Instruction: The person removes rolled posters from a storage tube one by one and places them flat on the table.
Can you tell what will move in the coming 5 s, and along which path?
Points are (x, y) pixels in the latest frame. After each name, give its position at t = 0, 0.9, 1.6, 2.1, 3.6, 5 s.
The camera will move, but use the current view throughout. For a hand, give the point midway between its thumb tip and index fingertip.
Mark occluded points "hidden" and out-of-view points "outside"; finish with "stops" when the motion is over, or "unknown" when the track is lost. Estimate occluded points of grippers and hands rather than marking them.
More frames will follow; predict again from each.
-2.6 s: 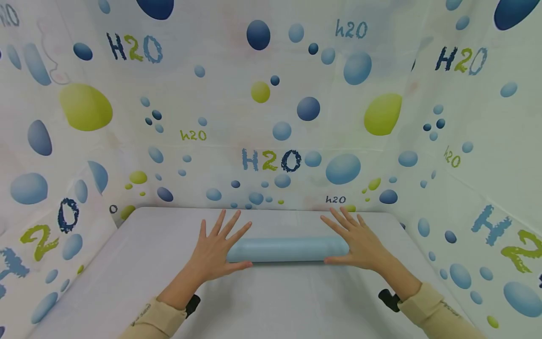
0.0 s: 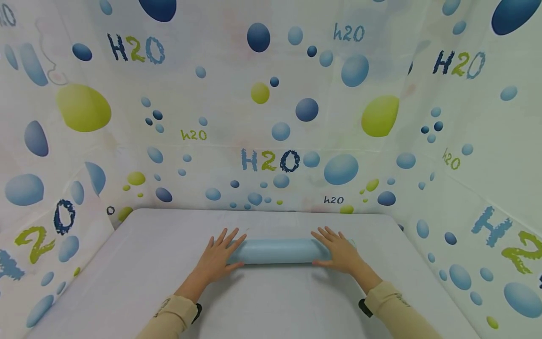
light blue storage tube: (286, 250) (286, 251) (287, 252) (291, 257) (305, 277) (306, 278)
left hand: (238, 249) (235, 251) (234, 253) (239, 258) (254, 279) (254, 279)
right hand: (306, 247) (307, 250) (309, 251) (315, 256) (335, 275) (317, 275)

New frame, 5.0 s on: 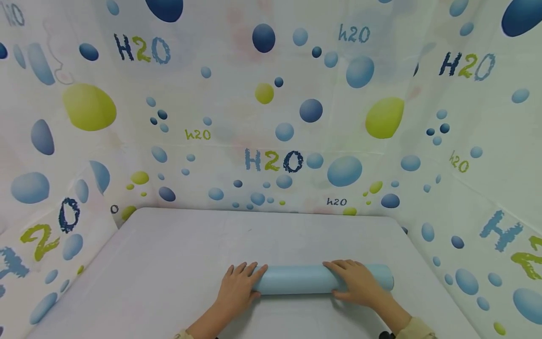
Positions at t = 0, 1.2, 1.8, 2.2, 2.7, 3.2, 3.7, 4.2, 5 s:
white-backed poster with dark pictures: hidden hidden hidden hidden hidden hidden (225, 280) (220, 274) (213, 274)
left hand: (257, 280) (258, 281) (254, 275) (231, 261) (218, 271) (222, 279) (219, 278) (213, 271) (198, 270)
right hand: (320, 277) (297, 278) (297, 278) (297, 279) (297, 279) (296, 278) (296, 278) (293, 275) (292, 275)

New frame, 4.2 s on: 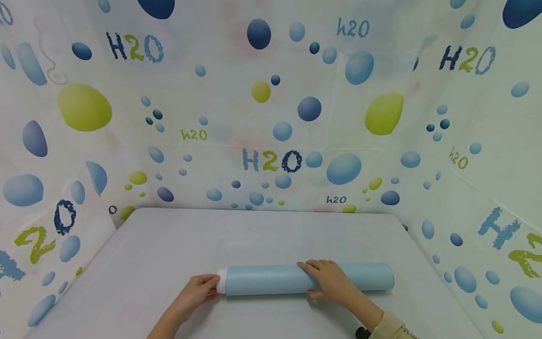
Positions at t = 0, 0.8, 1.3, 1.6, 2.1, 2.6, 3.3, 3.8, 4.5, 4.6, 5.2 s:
light blue storage tube: (310, 279) (309, 279) (311, 280) (311, 280) (311, 280) (311, 280) (313, 272) (314, 267) (323, 268) (326, 268) (346, 266)
white-backed poster with dark pictures: (221, 281) (213, 281) (207, 282) (204, 282) (202, 284) (207, 283) (205, 283) (213, 275) (218, 277) (221, 277) (229, 280)
left hand: (213, 278) (198, 277) (185, 278) (178, 278) (172, 278) (196, 272) (221, 284) (229, 276) (229, 278) stops

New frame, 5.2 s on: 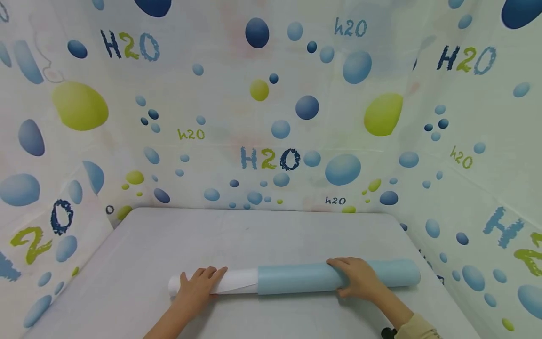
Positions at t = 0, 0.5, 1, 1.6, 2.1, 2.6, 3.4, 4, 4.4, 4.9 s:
light blue storage tube: (340, 276) (349, 273) (351, 264) (352, 253) (352, 245) (356, 242) stops
white-backed poster with dark pictures: (217, 282) (216, 283) (216, 282) (220, 285) (220, 285) (219, 286) (220, 288) (220, 288) (221, 289) (226, 296)
left hand: (215, 283) (211, 284) (210, 284) (213, 288) (213, 288) (213, 288) (214, 290) (214, 290) (214, 291) (216, 296)
right hand: (325, 277) (334, 273) (336, 263) (335, 250) (335, 241) (339, 237) (339, 237) (338, 233) (333, 235) (325, 237)

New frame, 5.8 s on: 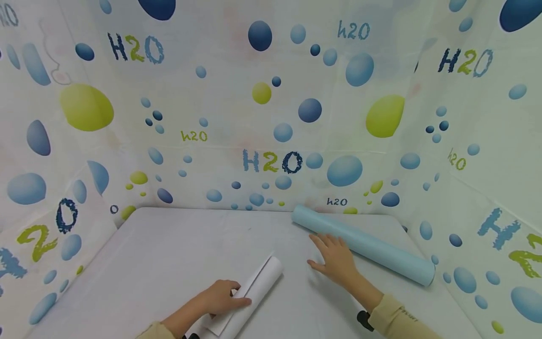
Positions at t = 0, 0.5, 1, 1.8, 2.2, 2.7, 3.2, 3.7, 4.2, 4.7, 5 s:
white-backed poster with dark pictures: (246, 297) (259, 300) (268, 299) (271, 301) (270, 302) (268, 303) (264, 304) stops
left hand: (239, 297) (251, 299) (260, 291) (260, 291) (259, 293) (259, 283) (250, 299) (244, 310) (242, 312) (239, 312) (234, 312)
right hand: (302, 249) (289, 256) (274, 267) (257, 285) (255, 285) (251, 290) (246, 295) (252, 304) (257, 303) (260, 303) (265, 303)

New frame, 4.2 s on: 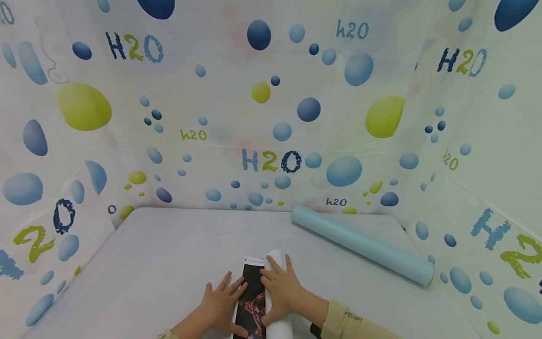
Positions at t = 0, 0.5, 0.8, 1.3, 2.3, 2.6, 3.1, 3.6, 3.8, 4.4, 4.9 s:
left hand: (240, 309) (237, 309) (232, 309) (225, 309) unknown
right hand: (254, 300) (258, 300) (262, 301) (269, 298) (276, 297) (282, 295) (298, 292) (308, 289) stops

